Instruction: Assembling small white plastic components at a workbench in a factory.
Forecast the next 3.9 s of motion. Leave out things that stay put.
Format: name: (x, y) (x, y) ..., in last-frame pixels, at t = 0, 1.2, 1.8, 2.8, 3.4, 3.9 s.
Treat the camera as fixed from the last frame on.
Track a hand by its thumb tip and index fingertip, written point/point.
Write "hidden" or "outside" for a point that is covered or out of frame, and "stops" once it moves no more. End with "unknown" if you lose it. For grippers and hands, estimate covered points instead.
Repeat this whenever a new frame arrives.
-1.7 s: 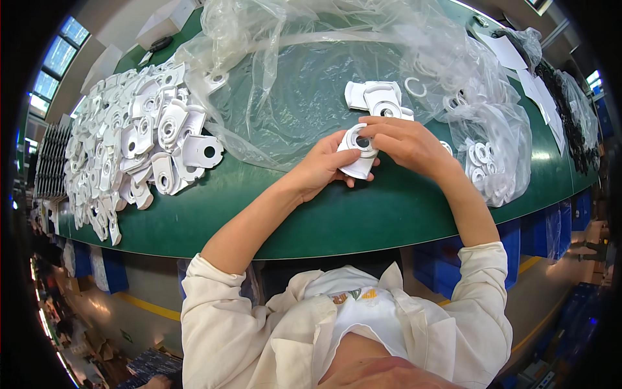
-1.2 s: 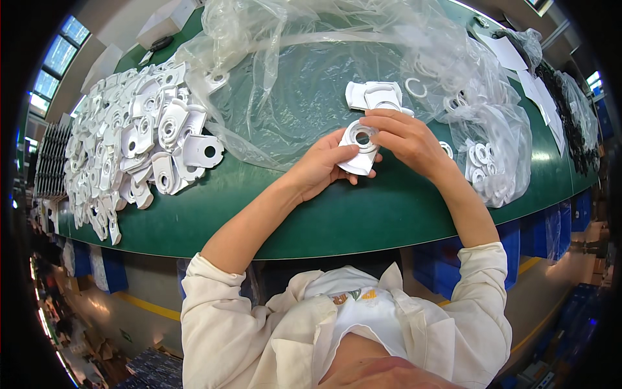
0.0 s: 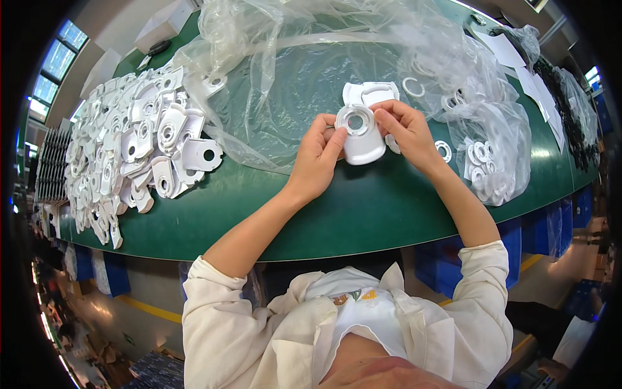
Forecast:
white plastic plate with round hole: (379, 95) (379, 95) (379, 95) (381, 104) (361, 151) (347, 143)
white notched ring insert: (442, 151) (442, 151) (442, 151) (386, 115) (357, 148) (347, 127)
left hand: (345, 130)/(349, 131) (363, 145)/(356, 126) (341, 149)/(348, 128) (345, 144)/(347, 114) (349, 162)/(348, 138) (350, 128)/(352, 131)
right hand: (377, 113)/(367, 116) (374, 112)/(371, 117) (373, 128)/(368, 122) (393, 113)/(394, 104) (367, 152)/(367, 133) (444, 91)/(444, 82)

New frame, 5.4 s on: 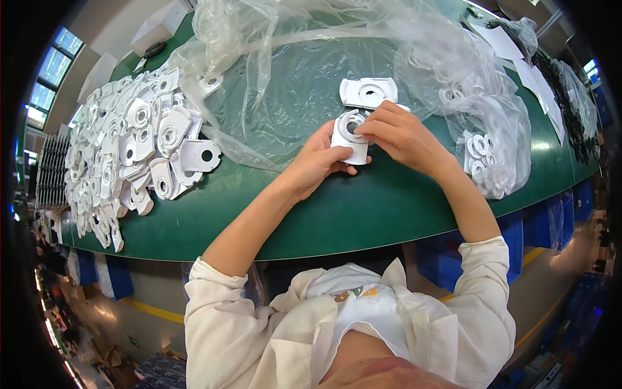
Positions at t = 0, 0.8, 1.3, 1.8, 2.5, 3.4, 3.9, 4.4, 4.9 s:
white plastic plate with round hole: (351, 138) (352, 141) (355, 148) (353, 160) (364, 147) (356, 138) (196, 82) (173, 134) (173, 134)
white plastic plate with round hole: (368, 93) (368, 93) (368, 93) (368, 93) (368, 93) (368, 93) (368, 93) (368, 93) (348, 123)
thin white plastic ring: (354, 127) (356, 128) (363, 140) (360, 150) (355, 146) (357, 127) hidden hidden hidden
white notched ring insert: (354, 127) (355, 128) (363, 140) (360, 150) (355, 146) (359, 127) hidden hidden hidden
left hand: (353, 149)/(357, 127) (353, 138)/(361, 130) (362, 151)/(363, 135) (348, 140)/(342, 149) (346, 134)/(345, 145) (350, 154)/(342, 141) (198, 86)/(210, 76) (343, 123)/(346, 90) (347, 131)/(345, 108)
right hand: (370, 140)/(363, 134) (363, 136)/(362, 131) (368, 126)/(361, 121) (363, 132)/(361, 134) (364, 131)/(359, 131) (359, 136)/(365, 125) (443, 126)/(442, 118) (477, 144)/(473, 130) (392, 101)/(391, 94)

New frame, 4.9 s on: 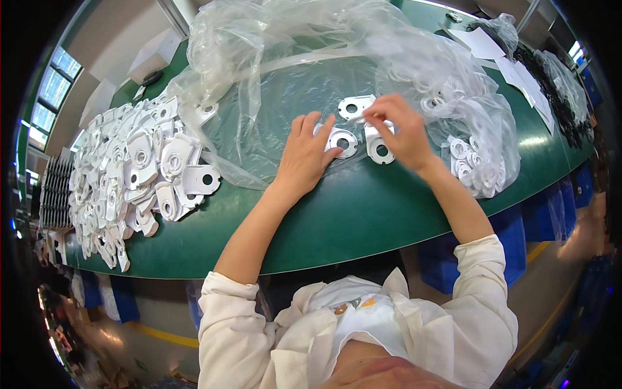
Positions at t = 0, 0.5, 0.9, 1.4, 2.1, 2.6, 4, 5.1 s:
white plastic plate with round hole: (336, 141) (329, 145) (312, 143) (319, 144) (323, 145) (331, 147) (325, 137) (342, 150)
thin white plastic ring: hidden hidden hidden hidden hidden (466, 83) (353, 141) (343, 139)
white notched ring insert: (362, 117) (332, 141) (311, 131) (319, 134) (323, 134) (331, 135) (322, 127) (342, 140)
left hand: (336, 149)/(331, 128) (318, 132)/(333, 134) (313, 130)/(321, 132) (317, 133)/(326, 132) (323, 138)/(331, 134) (333, 149)/(338, 135) (334, 146)/(327, 125) (342, 161)/(342, 135)
right hand: (373, 116)/(372, 109) (349, 160)/(345, 153) (444, 79)/(448, 74) (445, 91)/(451, 90) (453, 95)/(453, 87) (475, 74)/(475, 70) (355, 150)/(351, 141) (355, 134)/(356, 135)

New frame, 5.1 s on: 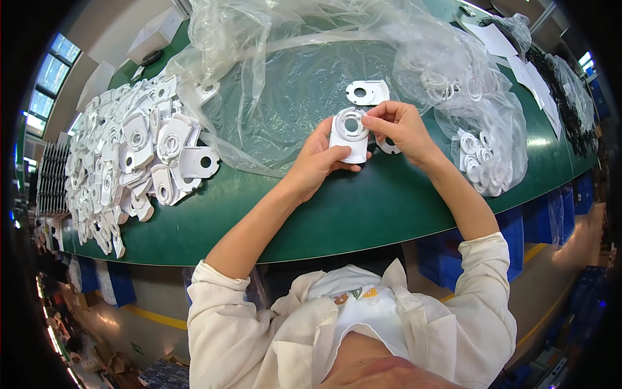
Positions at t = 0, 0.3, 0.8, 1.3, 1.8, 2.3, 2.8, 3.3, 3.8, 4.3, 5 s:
white plastic plate with round hole: (350, 135) (350, 140) (354, 150) (352, 148) (361, 145) (359, 140) (360, 147) (218, 76) hidden hidden hidden
white plastic plate with round hole: (387, 142) (387, 142) (387, 142) (387, 142) (387, 142) (387, 142) (387, 142) (387, 142) (387, 142) (392, 128) (349, 128)
thin white plastic ring: (352, 124) (354, 129) (362, 141) (355, 135) (354, 146) (349, 132) (357, 137) hidden hidden hidden hidden
white notched ring insert: (351, 124) (354, 129) (361, 141) (355, 135) (354, 146) (349, 133) (357, 137) hidden hidden hidden hidden
white notched ring insert: hidden hidden hidden hidden hidden hidden hidden hidden hidden (391, 138) (332, 134)
left hand: (349, 147)/(351, 119) (351, 142)/(354, 123) (358, 149)/(357, 137) (341, 132)/(340, 136) (346, 132)/(347, 139) (344, 130)/(343, 122) (354, 154)/(352, 123) (209, 90)/(212, 82) (341, 145)/(348, 124) (352, 156)/(359, 137) (345, 131)/(346, 129)
right hand: (365, 120)/(365, 120) (365, 126)/(366, 124) (364, 124)/(358, 124) (362, 121)/(357, 123) (361, 128)/(354, 129) (359, 126)/(355, 126) (359, 141)/(366, 132) (417, 96)/(418, 93) (461, 138)/(459, 126) (393, 131)/(392, 124) (384, 104)/(381, 101)

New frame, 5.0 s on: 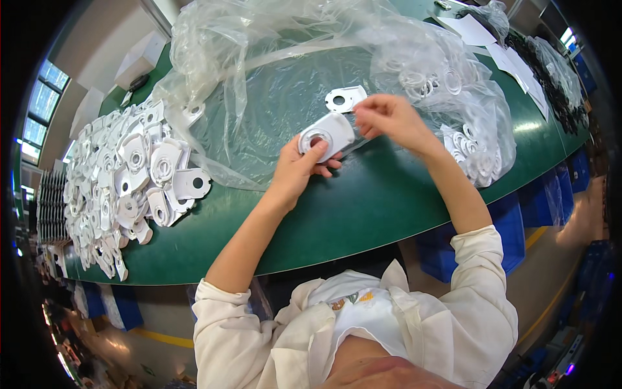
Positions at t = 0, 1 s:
left hand: (327, 140)/(329, 137) (314, 132)/(326, 128)

